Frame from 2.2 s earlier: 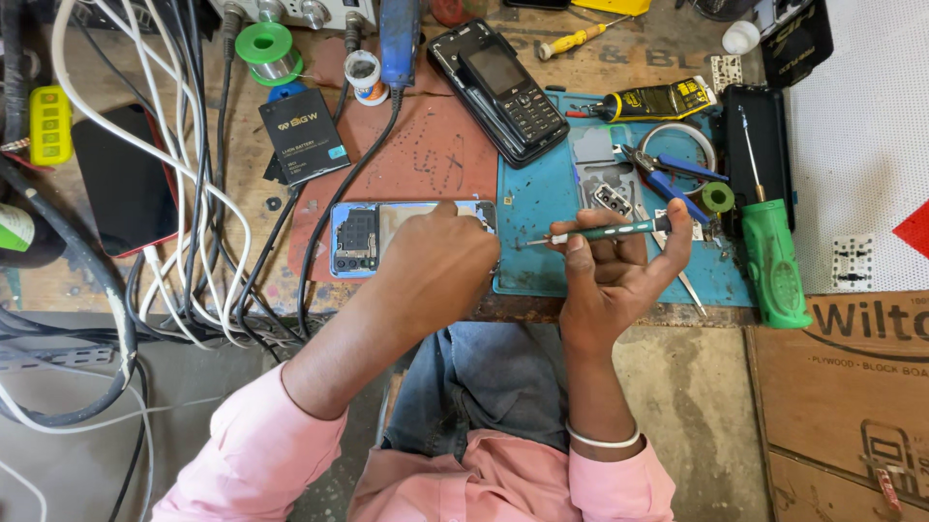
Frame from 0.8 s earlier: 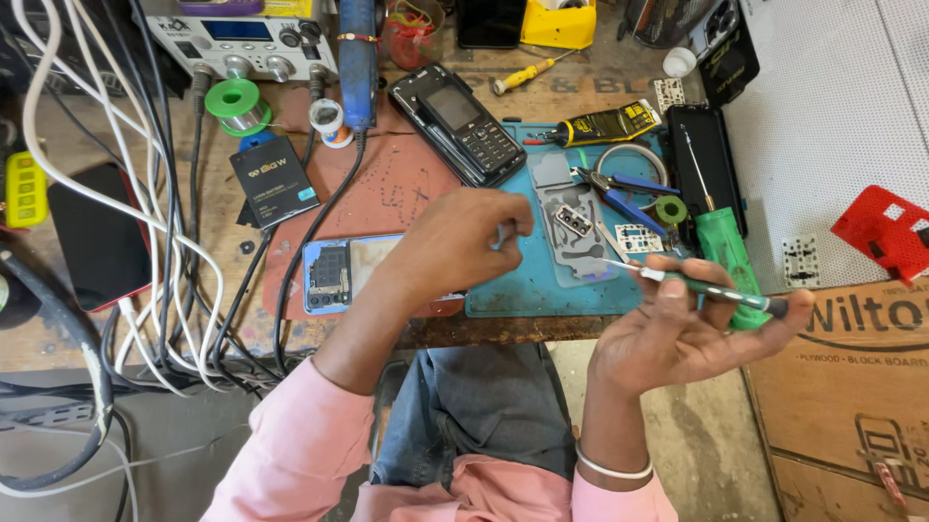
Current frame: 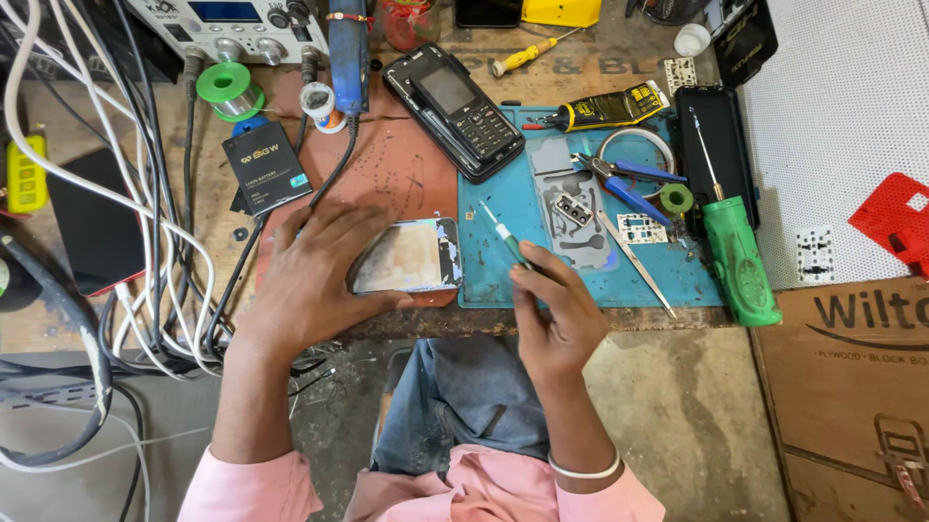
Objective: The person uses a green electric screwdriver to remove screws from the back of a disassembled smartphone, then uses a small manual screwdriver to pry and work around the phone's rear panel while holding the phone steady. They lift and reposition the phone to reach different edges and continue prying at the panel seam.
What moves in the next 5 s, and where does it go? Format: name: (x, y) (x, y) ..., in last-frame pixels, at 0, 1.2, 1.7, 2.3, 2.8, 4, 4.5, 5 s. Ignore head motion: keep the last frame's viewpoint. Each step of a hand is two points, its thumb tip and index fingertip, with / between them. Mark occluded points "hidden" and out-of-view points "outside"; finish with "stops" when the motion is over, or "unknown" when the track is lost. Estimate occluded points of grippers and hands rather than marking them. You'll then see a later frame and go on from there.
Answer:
light blue smartphone with back cover removed: (380, 257) (478, 268) (478, 289) (465, 293) (459, 300) (445, 330) (445, 343) (450, 354)
small dark green precision screwdriver: (514, 246) hidden (498, 229) stops
left hand: (400, 303)/(388, 213) (394, 256)/(414, 243) (392, 273)/(406, 270) (394, 265)/(400, 224) (394, 259)/(410, 240) (362, 313)/(384, 297) (357, 334)/(376, 321) (367, 350)/(379, 338)
right hand: (522, 278)/(527, 268) (533, 250)/(528, 235) (527, 262)/(524, 249) (512, 270)/(512, 258) (508, 275)/(513, 262) (485, 311)/(502, 289) (481, 320)/(498, 297) (483, 329)/(500, 301)

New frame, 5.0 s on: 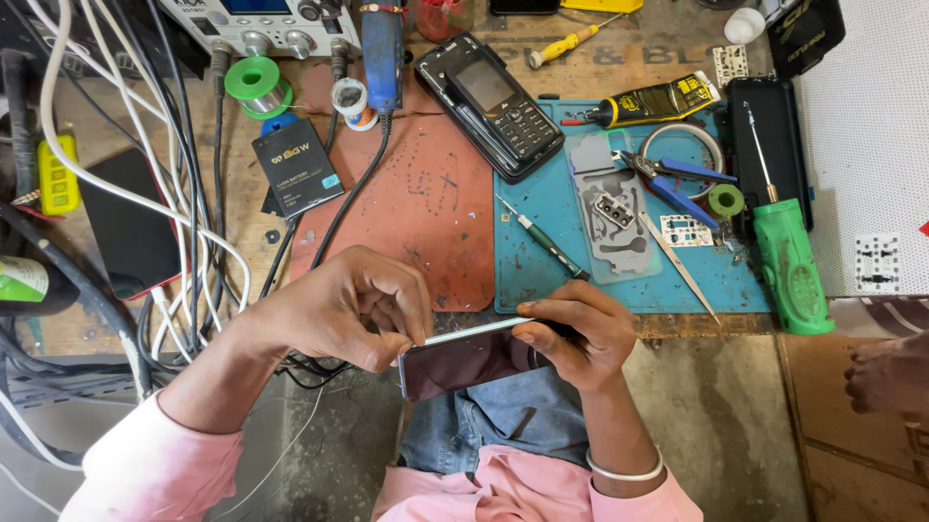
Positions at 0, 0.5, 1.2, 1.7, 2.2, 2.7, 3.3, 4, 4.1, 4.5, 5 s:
light blue smartphone with back cover removed: (483, 358) (486, 345) (494, 251) (490, 262) (477, 283) (468, 321) (498, 190) (425, 197) (425, 201) (440, 213) (398, 207)
left hand: (400, 354)/(412, 342) (497, 271)/(514, 266) (517, 315)/(464, 192) (503, 327)/(456, 199) (488, 338)/(466, 214) (460, 376)/(478, 254) (475, 267)/(363, 141) (484, 233)/(382, 150) (486, 234)/(377, 144) (498, 250)/(400, 146) (423, 218)/(357, 162)
right hand: (516, 332)/(532, 303) (528, 315)/(543, 292) (563, 263)/(574, 209) (557, 267)/(560, 227) (550, 296)/(542, 255) (533, 313)/(527, 254) (570, 271)/(585, 244) (488, 317)/(502, 273) (484, 323)/(497, 271) (484, 314)/(499, 257) (458, 309)/(463, 255)

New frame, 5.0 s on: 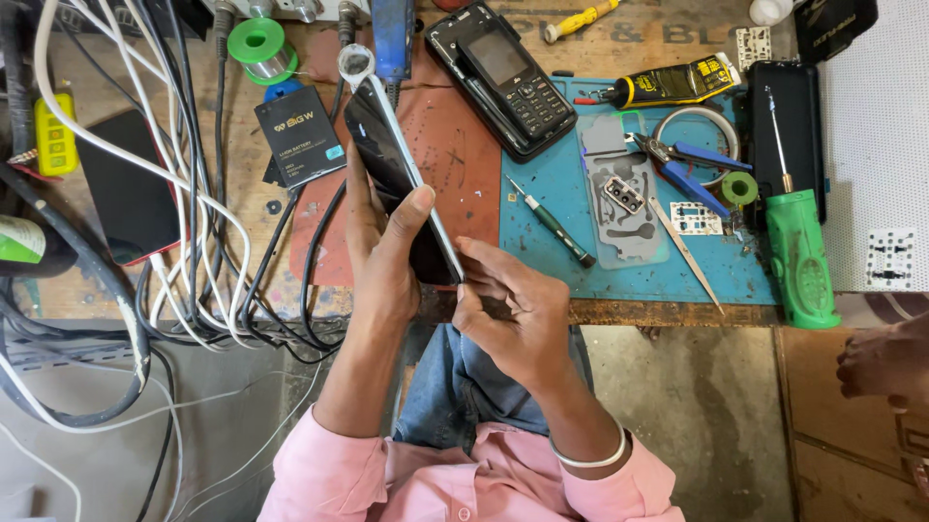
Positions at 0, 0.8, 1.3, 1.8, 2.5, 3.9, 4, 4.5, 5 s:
light blue smartphone with back cover removed: (404, 183) (390, 185) (364, 188) (369, 186) (362, 192) (367, 208) (360, 203) (342, 212) (341, 208)
left hand: (428, 195)/(363, 135) (400, 203)/(368, 141) (345, 197)/(398, 202) (361, 193)/(394, 201) (340, 199)/(394, 212) (312, 221)/(384, 156) (314, 228)/(377, 148) (316, 255)/(360, 170) (297, 248)/(357, 167)
right hand: (460, 289)/(467, 235) (442, 291)/(483, 216) (431, 279)/(428, 245) (431, 275)/(431, 249) (425, 277)/(420, 250) (438, 289)/(486, 239) (437, 293)/(494, 234) (444, 269)/(494, 215) (481, 267)/(529, 208)

